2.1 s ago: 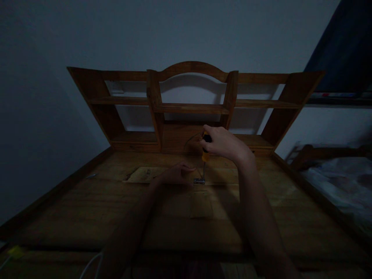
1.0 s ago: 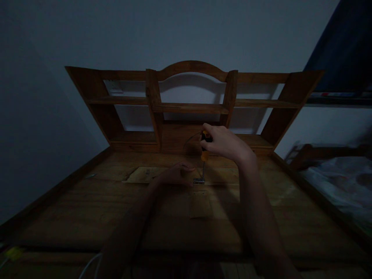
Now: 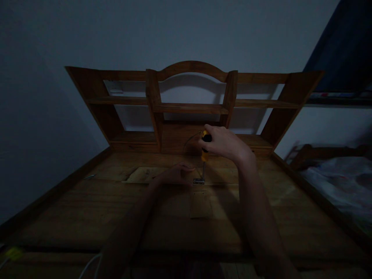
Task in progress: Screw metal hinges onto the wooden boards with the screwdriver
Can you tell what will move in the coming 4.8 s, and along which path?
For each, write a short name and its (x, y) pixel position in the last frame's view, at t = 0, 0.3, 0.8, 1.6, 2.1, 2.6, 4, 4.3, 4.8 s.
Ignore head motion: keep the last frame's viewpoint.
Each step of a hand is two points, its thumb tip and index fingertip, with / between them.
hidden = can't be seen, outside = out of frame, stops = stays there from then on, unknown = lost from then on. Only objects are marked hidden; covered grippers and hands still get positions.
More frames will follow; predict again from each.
yellow and black screwdriver: (205, 156) (205, 157) (205, 156) (204, 156) (204, 155) (205, 155) (206, 156) (207, 156) (208, 148)
left hand: (191, 187)/(195, 169) (192, 187)/(195, 170) (191, 188)/(195, 170) (192, 187)/(195, 170) (192, 187)/(195, 169) (191, 187)/(195, 170) (197, 183)/(199, 170) (204, 180)/(204, 177) (203, 178)/(202, 179)
right hand: (200, 140)/(205, 137) (198, 139)/(206, 137) (202, 141)/(202, 138) (200, 140)/(202, 136) (197, 139)/(204, 135) (200, 139)/(202, 136) (207, 142)/(205, 138) (207, 142)/(206, 139) (210, 134)/(208, 129)

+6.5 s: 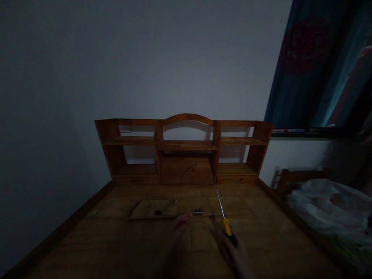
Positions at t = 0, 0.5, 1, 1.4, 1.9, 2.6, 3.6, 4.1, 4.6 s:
yellow and black screwdriver: (226, 225) (224, 228) (223, 227) (222, 228) (210, 228) (209, 226) (209, 230) stops
small wooden board: (202, 236) (202, 236) (202, 236) (202, 234) (199, 233) (200, 226) stops
right hand: (221, 233)/(221, 234) (219, 234)/(218, 230) (218, 233)/(218, 231) (217, 234)/(217, 232) (208, 252)/(204, 221) (208, 239)/(205, 219) (207, 237)/(206, 222) (207, 237)/(207, 224) (207, 237)/(208, 225)

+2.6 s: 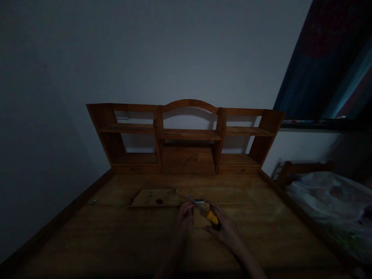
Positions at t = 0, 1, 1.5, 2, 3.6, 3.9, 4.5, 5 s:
right hand: (209, 227)/(207, 208) (209, 226)/(208, 211) (209, 225)/(209, 213) (209, 226)/(210, 214) (209, 226)/(212, 221) stops

